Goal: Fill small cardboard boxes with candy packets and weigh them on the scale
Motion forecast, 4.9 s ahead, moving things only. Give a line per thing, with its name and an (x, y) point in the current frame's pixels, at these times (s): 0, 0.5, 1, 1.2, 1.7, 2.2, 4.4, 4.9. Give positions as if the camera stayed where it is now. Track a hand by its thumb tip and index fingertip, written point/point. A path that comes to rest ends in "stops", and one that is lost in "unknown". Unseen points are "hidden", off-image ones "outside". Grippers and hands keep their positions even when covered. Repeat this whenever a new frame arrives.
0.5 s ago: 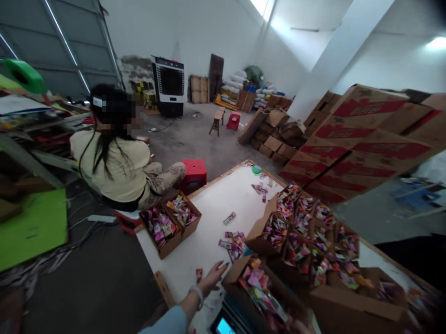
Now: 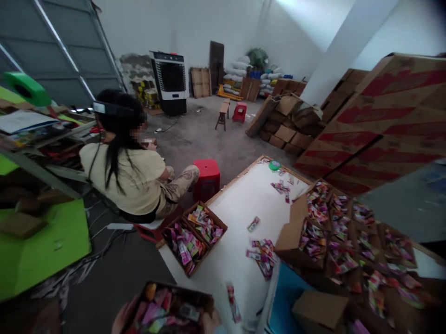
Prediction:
small cardboard box of candy: (245, 263) (201, 223) (200, 231) stops
small cardboard box of candy: (331, 317) (331, 317) (331, 317) outside outside outside (258, 324) (190, 248)

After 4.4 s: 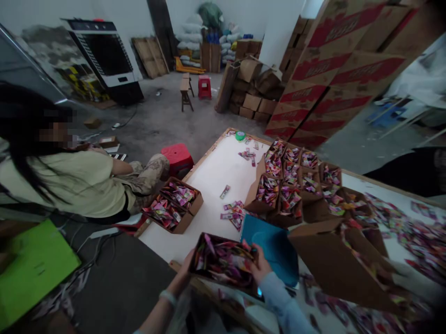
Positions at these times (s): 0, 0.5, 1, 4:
small cardboard box of candy: (223, 262) (162, 228) (170, 212) (168, 206)
small cardboard box of candy: (345, 260) (345, 260) (345, 260) (156, 230)
right hand: (245, 257)/(247, 246) (183, 235)/(186, 227) unknown

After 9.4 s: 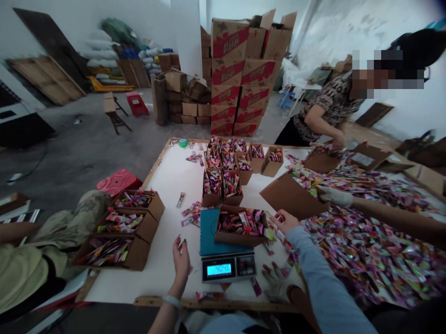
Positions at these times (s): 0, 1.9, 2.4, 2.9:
small cardboard box of candy: (241, 225) (102, 266) (115, 246) (115, 246)
left hand: (185, 240)/(181, 236) (107, 269)/(109, 271) (113, 268)/(121, 266) (154, 262)/(156, 262)
right hand: (270, 216)/(278, 220) (130, 280)/(134, 271) (218, 280)/(220, 281) (263, 248)/(263, 247)

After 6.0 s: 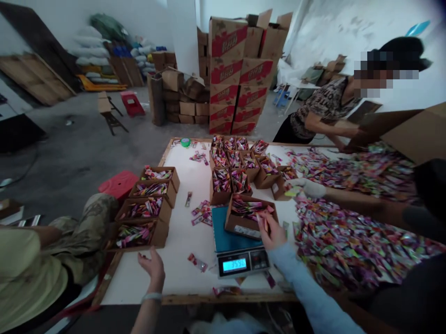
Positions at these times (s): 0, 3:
small cardboard box of candy: (251, 216) (136, 233)
left hand: (152, 246)/(140, 252) (187, 262)/(176, 261)
right hand: (251, 225)/(249, 218) (291, 209)/(293, 206)

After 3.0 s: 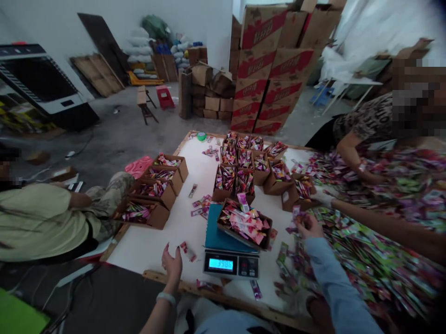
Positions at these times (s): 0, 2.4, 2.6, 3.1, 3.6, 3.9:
small cardboard box of candy: (245, 224) (121, 235) stops
small cardboard box of candy: (300, 192) (300, 192) (300, 192) (300, 192) (300, 192) (247, 224)
left hand: (176, 247)/(168, 243) (104, 245)/(115, 242) (116, 256)/(124, 252) (164, 251)/(169, 251) (173, 255)/(173, 254) (185, 236)/(186, 233)
right hand: (295, 221)/(298, 218) (138, 237)/(143, 235) (177, 264)/(180, 267) (288, 246)/(289, 248) (286, 220)/(285, 217) (261, 221)/(262, 218)

